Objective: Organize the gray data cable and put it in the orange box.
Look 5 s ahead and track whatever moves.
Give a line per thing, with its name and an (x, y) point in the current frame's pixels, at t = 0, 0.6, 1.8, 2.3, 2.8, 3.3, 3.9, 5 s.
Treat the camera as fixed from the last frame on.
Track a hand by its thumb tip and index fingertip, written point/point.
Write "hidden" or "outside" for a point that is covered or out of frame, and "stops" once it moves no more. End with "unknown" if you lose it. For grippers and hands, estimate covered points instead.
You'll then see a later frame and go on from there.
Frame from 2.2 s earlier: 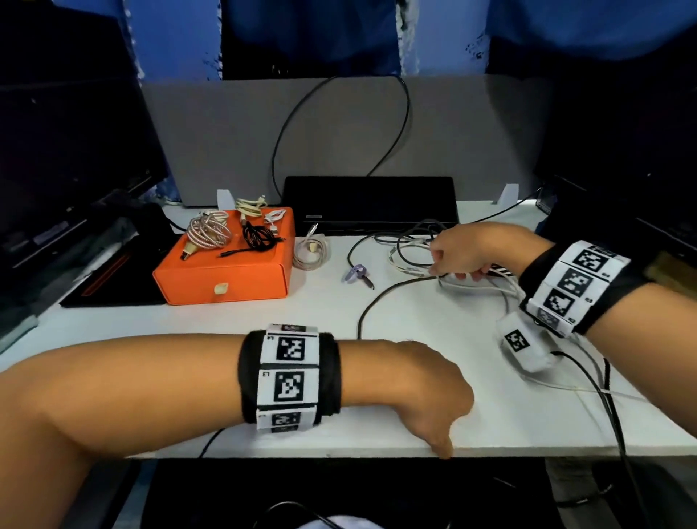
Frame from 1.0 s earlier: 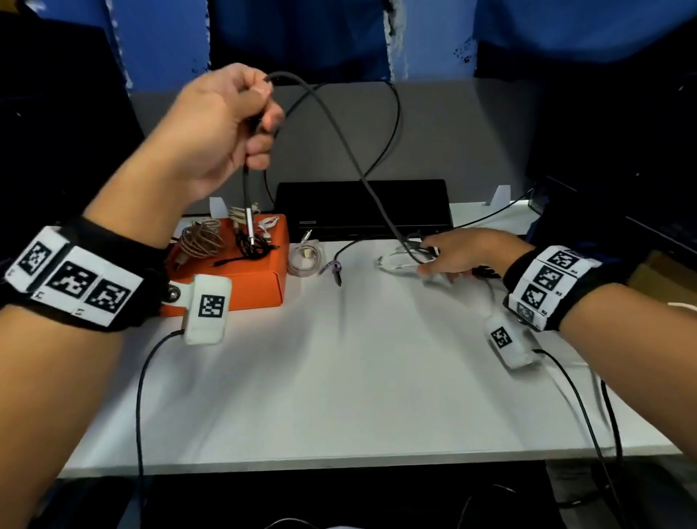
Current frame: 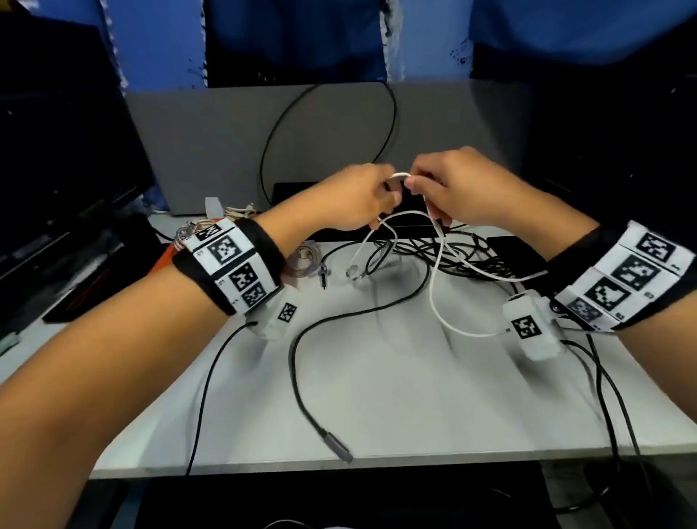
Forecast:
gray data cable: (365, 311) (365, 311) (365, 311) (365, 311) (365, 311) (387, 302) (373, 152) (405, 264)
white cable: (438, 256) (423, 123) (391, 257) (423, 238) (452, 257) (472, 314) (507, 362) (464, 321)
left hand: (399, 195)/(397, 196) (270, 49)/(296, 75) (373, 139)/(380, 106) (376, 170)/(353, 166) (371, 223)/(374, 201) (375, 339)/(358, 320) (293, 111)/(307, 115) (413, 187)/(403, 212)
right hand: (408, 178)/(416, 194) (457, 230)/(480, 255) (407, 136)/(404, 151) (404, 128)/(405, 141) (432, 142)/(425, 135) (410, 219)/(405, 228) (434, 231)/(435, 245) (405, 182)/(408, 176)

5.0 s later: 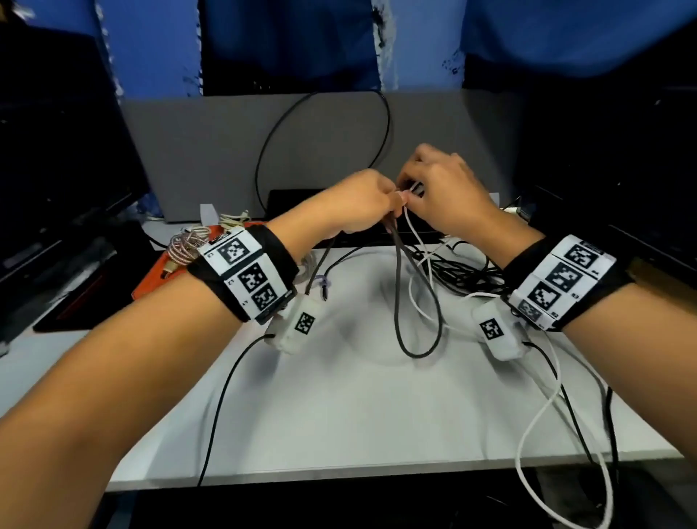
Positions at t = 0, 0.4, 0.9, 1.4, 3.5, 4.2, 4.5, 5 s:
gray data cable: (397, 273) (393, 224) (384, 240) (374, 240) (317, 172) (457, 191) (416, 360) (395, 129)
white cable: (457, 327) (469, 296) (440, 304) (434, 301) (499, 320) (456, 308) (461, 325) (466, 336)
left hand: (406, 195)/(397, 220) (376, 148)/(365, 163) (373, 193)/(380, 208) (399, 193)/(392, 199) outside (446, 170)/(454, 167) (458, 203)/(477, 161) (289, 28)/(311, 35)
right hand: (398, 191)/(402, 184) (416, 183)/(402, 157) (411, 177)/(404, 161) (404, 185)/(389, 194) (492, 218)/(486, 225) (402, 209)/(395, 208) (385, 220)/(391, 218) (408, 252)/(385, 246)

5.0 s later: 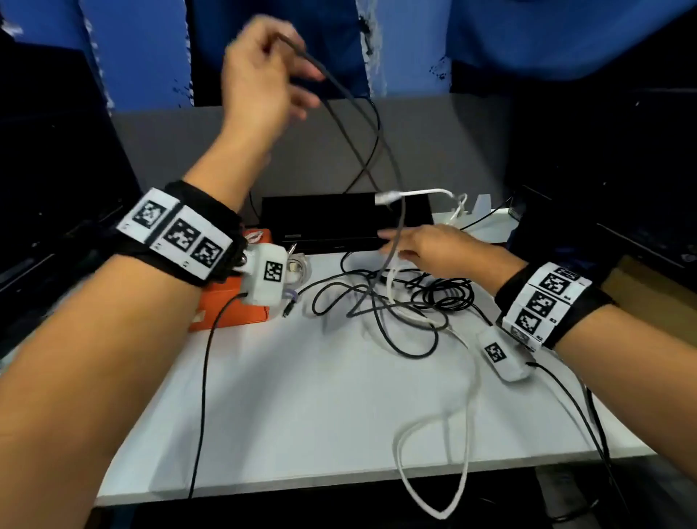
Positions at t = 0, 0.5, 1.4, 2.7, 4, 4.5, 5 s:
gray data cable: (381, 136) (296, 235) (363, 246) (361, 303) (355, 316) (349, 318) (331, 350)
white cable: (457, 338) (442, 334) stops
left hand: (275, 41)/(297, 47) outside (356, 178)/(364, 194) (306, 220)/(318, 254) (315, 243)/(355, 246) (310, 232)/(349, 245) (282, 206)/(310, 199)
right hand: (401, 256)/(378, 250) (374, 279)/(382, 277) (400, 163)/(409, 182) (353, 208)/(338, 210) (343, 216)/(344, 247) (348, 208)/(349, 238) (312, 328)/(298, 333)

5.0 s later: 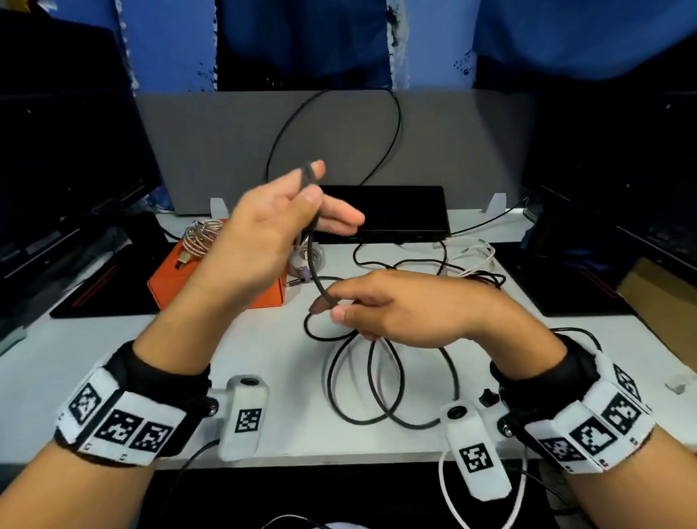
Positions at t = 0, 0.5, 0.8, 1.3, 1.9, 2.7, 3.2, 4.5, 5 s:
gray data cable: (354, 333) (350, 331) (347, 333) (347, 326) (368, 352) (370, 171) (356, 258) (388, 283) (315, 202)
left hand: (313, 189)/(340, 184) (331, 219)/(359, 247) (342, 219)/(367, 263) (327, 197)/(345, 221) (351, 248)/(347, 278) (167, 158)/(168, 140) (330, 207)/(339, 227) (353, 229)/(366, 261) (237, 139)/(271, 143)
right hand: (336, 310)/(321, 315) (360, 208)/(349, 232) (357, 220)/(368, 261) (377, 192)/(371, 229) (355, 265)/(362, 279) (451, 232)/(444, 243) (388, 184)/(410, 119) (354, 212)/(324, 224) (346, 250)/(315, 227)

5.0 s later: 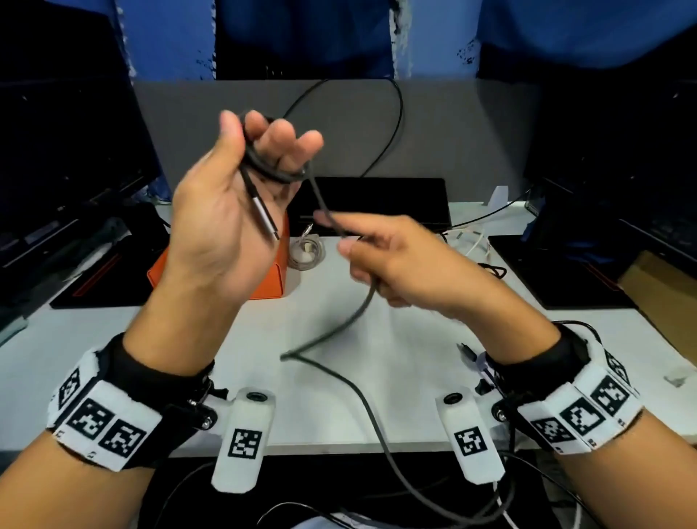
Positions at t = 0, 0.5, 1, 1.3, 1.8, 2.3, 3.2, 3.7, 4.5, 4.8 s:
gray data cable: (316, 191) (344, 252) (311, 220) (319, 202) (348, 198) (352, 207) (305, 185) (346, 216) (297, 191) (359, 227)
left hand: (236, 125)/(270, 129) (336, 224)/(348, 258) (291, 202)/(289, 238) (296, 174)/(294, 202) (336, 187)/(357, 217) (342, 196)/(349, 243) (261, 134)/(281, 157) (356, 226)/(343, 265) (283, 159)/(291, 183) (345, 186)/(350, 220)
right hand: (347, 241)/(316, 217) (364, 265)/(362, 278) (426, 223)/(431, 227) (431, 183)/(443, 116) (359, 189)/(353, 225) (367, 174)/(364, 233) (365, 200)/(336, 185) (359, 245)/(370, 255) (357, 232)/(373, 133) (361, 193)/(337, 179)

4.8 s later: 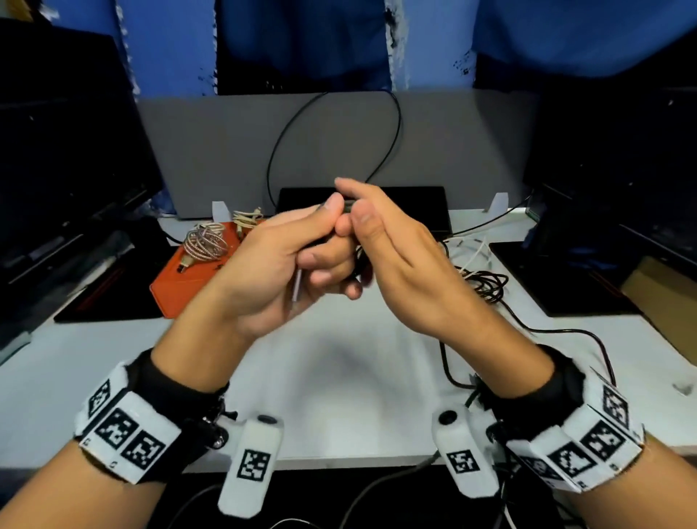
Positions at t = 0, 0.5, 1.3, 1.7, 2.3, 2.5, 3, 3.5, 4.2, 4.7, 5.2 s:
gray data cable: (357, 240) (364, 246) (358, 225) (348, 197) (343, 229) (339, 232) (226, 144) (368, 235) (299, 180) (352, 238) (336, 250)
left hand: (343, 200)/(348, 233) (344, 189)/(351, 230) (358, 206)/(382, 238) (310, 168)/(330, 181) (345, 236)/(339, 272) (335, 228)/(338, 267) (184, 119)/(199, 128) (343, 189)/(353, 227) (318, 180)/(357, 190) (339, 205)/(357, 247) (363, 198)/(364, 249)
right hand: (359, 206)/(335, 193) (359, 192)/(347, 218) (371, 176)/(369, 219) (374, 191)/(360, 210) (366, 242)/(376, 258) (373, 223)/(398, 239) (360, 253)/(363, 196) (366, 187)/(365, 236) (316, 300)/(311, 308) (359, 192)/(338, 210) (374, 182)/(368, 232)

